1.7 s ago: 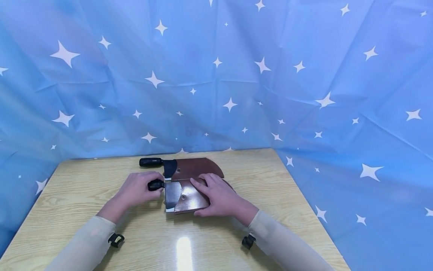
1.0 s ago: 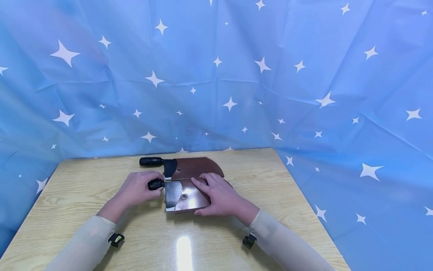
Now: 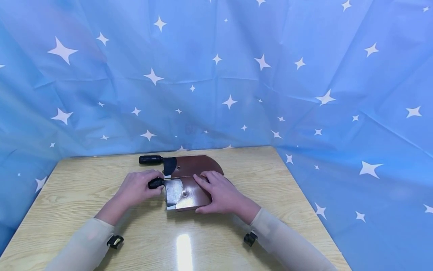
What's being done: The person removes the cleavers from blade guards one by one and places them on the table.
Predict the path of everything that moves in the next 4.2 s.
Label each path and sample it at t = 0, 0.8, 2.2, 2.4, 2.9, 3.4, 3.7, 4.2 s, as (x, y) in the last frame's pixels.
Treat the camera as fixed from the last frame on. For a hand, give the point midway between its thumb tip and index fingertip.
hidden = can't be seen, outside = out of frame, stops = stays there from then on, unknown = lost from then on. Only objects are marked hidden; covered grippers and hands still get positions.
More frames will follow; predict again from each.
black-handled cleaver: (172, 190) (173, 190) (169, 192) (168, 191) (167, 192) (167, 191) (165, 192) (163, 193)
brown leather blade guard: (202, 193) (204, 193) (207, 193) (210, 193) (210, 193) (212, 191) (213, 192) (217, 192)
left hand: (167, 184) (168, 183) (161, 185) (160, 185) (160, 185) (159, 184) (156, 184) (154, 185)
right hand: (200, 193) (201, 192) (205, 192) (207, 192) (208, 193) (210, 192) (211, 192) (215, 192)

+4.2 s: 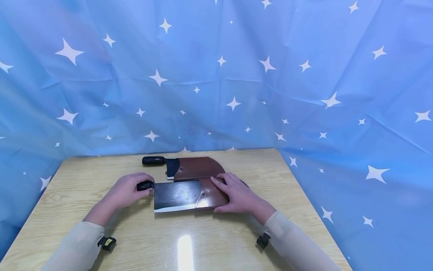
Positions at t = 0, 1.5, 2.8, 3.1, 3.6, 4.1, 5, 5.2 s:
brown leather blade guard: (220, 194) (235, 195) (232, 197) (231, 198) (224, 203) stops
left hand: (157, 186) (147, 189) (149, 190) (149, 190) (150, 192) (155, 177) (171, 162) (172, 162)
right hand: (218, 194) (231, 193) (229, 196) (229, 196) (229, 195) (224, 180) (201, 168) (196, 169)

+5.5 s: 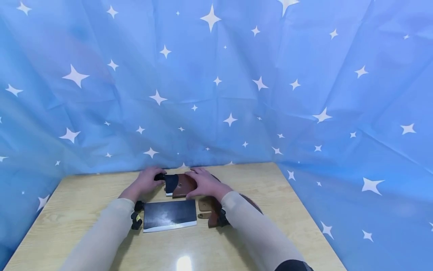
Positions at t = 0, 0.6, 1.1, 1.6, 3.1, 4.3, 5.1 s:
brown leather blade guard: (192, 184) (191, 185) (192, 185) (192, 185) (197, 181) (202, 180) (207, 181)
right hand: (190, 185) (187, 186) (187, 186) (187, 185) (193, 180) (197, 180) (202, 181)

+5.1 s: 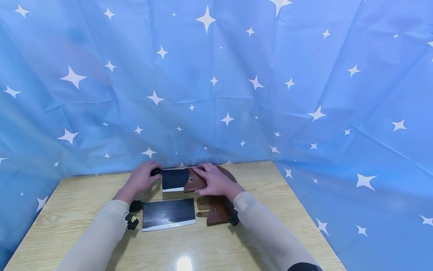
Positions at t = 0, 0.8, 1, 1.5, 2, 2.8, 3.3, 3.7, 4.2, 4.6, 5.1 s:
black-handled cleaver: (171, 178) (170, 178) (169, 179) (169, 178) (167, 179) (166, 179) (163, 180) (162, 180) (160, 182) stops
brown leather blade guard: (204, 179) (205, 180) (206, 179) (207, 179) (207, 179) (208, 179) (214, 179) (217, 179) (222, 179) stops
left hand: (167, 172) (164, 172) (164, 172) (163, 173) (162, 173) (160, 173) (156, 173) (154, 174) (151, 175) (149, 177) (150, 179)
right hand: (200, 179) (201, 179) (201, 180) (203, 180) (202, 180) (204, 179) (209, 179) (211, 178) (217, 178) stops

